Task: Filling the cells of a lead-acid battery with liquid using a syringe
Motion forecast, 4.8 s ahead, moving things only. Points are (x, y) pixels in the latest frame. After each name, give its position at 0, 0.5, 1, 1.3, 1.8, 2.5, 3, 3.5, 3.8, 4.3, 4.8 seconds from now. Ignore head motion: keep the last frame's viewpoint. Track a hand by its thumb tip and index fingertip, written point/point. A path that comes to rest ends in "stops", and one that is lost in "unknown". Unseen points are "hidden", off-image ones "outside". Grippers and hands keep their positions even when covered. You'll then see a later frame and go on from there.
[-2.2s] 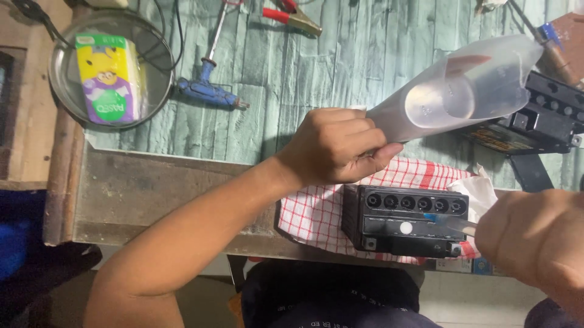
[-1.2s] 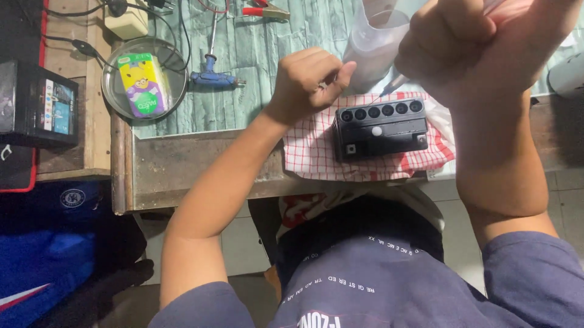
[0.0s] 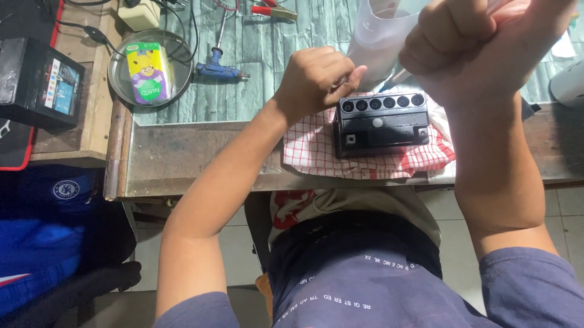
clear syringe with blue needle hub: (438, 49) (437, 49) (431, 51) (431, 52) (428, 52) (426, 52) (425, 53) (423, 54) (416, 58) stops
right hand: outside/(488, 29) outside/(488, 31) outside/(484, 31) outside/(481, 33) outside/(478, 35) outside/(475, 34) outside/(475, 37) outside/(468, 38) outside/(464, 39) outside/(452, 48) outside/(454, 43)

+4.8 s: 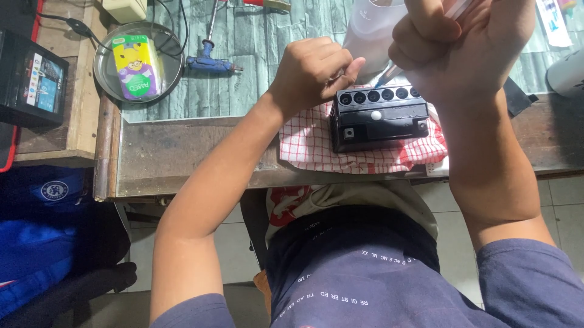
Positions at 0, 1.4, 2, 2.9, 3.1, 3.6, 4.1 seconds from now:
clear syringe with blue needle hub: (420, 41) (407, 38) outside outside outside outside outside
left hand: (358, 58)/(337, 76) (356, 48)/(338, 66) (399, 74)/(397, 67) outside outside outside outside
right hand: outside/(460, 27) (423, 17)/outside outside outside outside outside outside

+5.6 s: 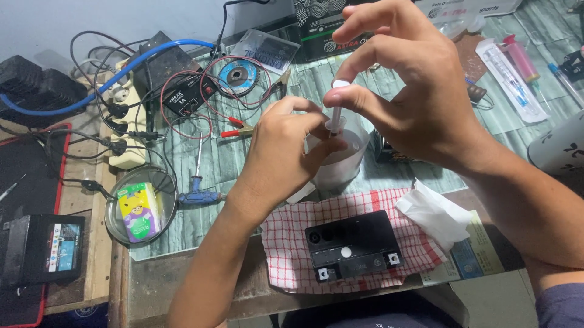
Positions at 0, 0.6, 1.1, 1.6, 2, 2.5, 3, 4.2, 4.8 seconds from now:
left hand: (349, 142)/(328, 140) (344, 144)/(328, 140) (341, 149)/(325, 145) (349, 147)/(334, 144) (347, 148)/(336, 142) (346, 147)/(326, 142) (346, 147)/(328, 139) (347, 147)/(330, 139) (339, 143)/(330, 127)
right hand: (322, 92)/(346, 83) (327, 82)/(349, 80) (329, 90)/(354, 82) (331, 100)/(353, 83) (332, 96)/(358, 84) (332, 91)/(362, 81) (331, 94)/(357, 82) (332, 104)/(352, 93) (336, 110)/(351, 44)

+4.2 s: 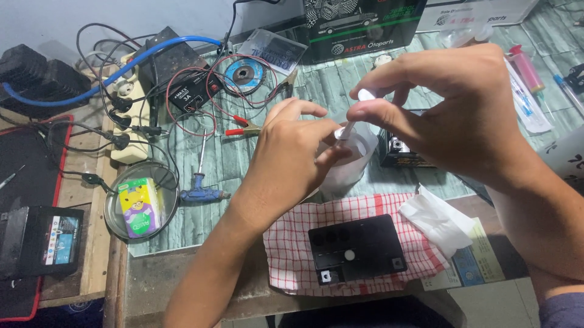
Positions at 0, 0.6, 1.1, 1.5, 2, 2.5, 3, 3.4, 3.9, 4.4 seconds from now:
clear syringe with blue needle hub: (346, 131) (340, 119) (306, 93) (275, 87) (268, 89) (278, 92) (277, 91) (283, 91) (292, 93) (308, 100)
left hand: (355, 150)/(338, 141) (349, 146)/(340, 130) (336, 125)/(324, 99) (318, 108)/(300, 95) (314, 107)/(294, 95) (323, 114)/(304, 96) (321, 111)/(304, 97) (324, 114)/(308, 95) (328, 117)/(314, 98) (339, 128)/(317, 112)
right hand: (345, 107)/(366, 96) (350, 113)/(369, 47) (344, 107)/(340, 91) (324, 129)/(335, 123) (317, 131)/(331, 121) (316, 124)/(333, 127) (324, 127)/(324, 105) (338, 110)/(324, 93) (321, 130)/(320, 106) (352, 142)/(339, 101)

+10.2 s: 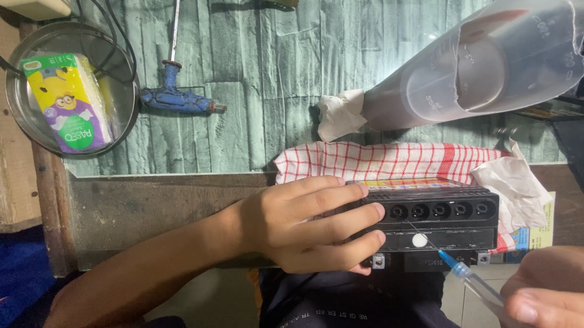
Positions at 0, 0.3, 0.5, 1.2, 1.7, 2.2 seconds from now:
clear syringe with blue needle hub: hidden (506, 291) (511, 292) (529, 268) stops
left hand: (368, 274)/(375, 240) (369, 273)/(378, 238) (373, 272)/(380, 238) (378, 275)/(380, 238) (374, 280)/(379, 241) (374, 284)/(378, 243)

